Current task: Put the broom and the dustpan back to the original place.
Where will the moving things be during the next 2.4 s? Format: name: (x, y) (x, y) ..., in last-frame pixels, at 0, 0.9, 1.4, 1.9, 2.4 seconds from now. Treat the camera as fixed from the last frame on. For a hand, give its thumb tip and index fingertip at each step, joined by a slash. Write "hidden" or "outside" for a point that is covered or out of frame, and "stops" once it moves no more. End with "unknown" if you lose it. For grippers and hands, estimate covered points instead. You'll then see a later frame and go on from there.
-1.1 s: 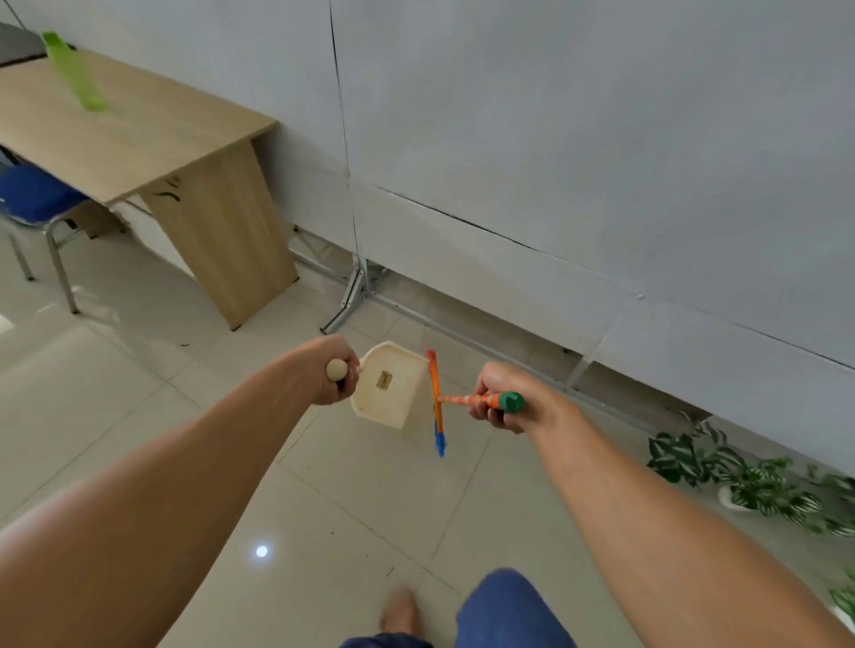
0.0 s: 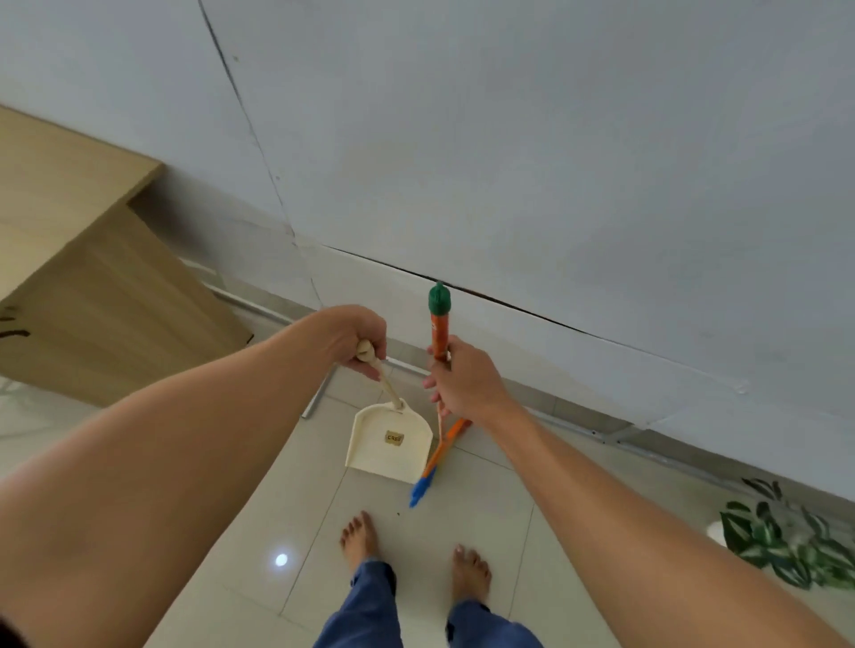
orange broom with multicolored bristles: (441, 401) (378, 324) (375, 306) (379, 293) (376, 295)
cream long-handled dustpan: (391, 430) (343, 356) (343, 339) (346, 323) (349, 323)
left hand: (376, 364)/(374, 362) (362, 271)/(357, 267) (374, 243)/(362, 236) (372, 229)/(366, 225) (364, 249)/(364, 235)
right hand: (431, 358)/(425, 358) (374, 261)/(387, 267) (382, 246)/(392, 250) (387, 237)/(394, 237) (378, 249)/(391, 238)

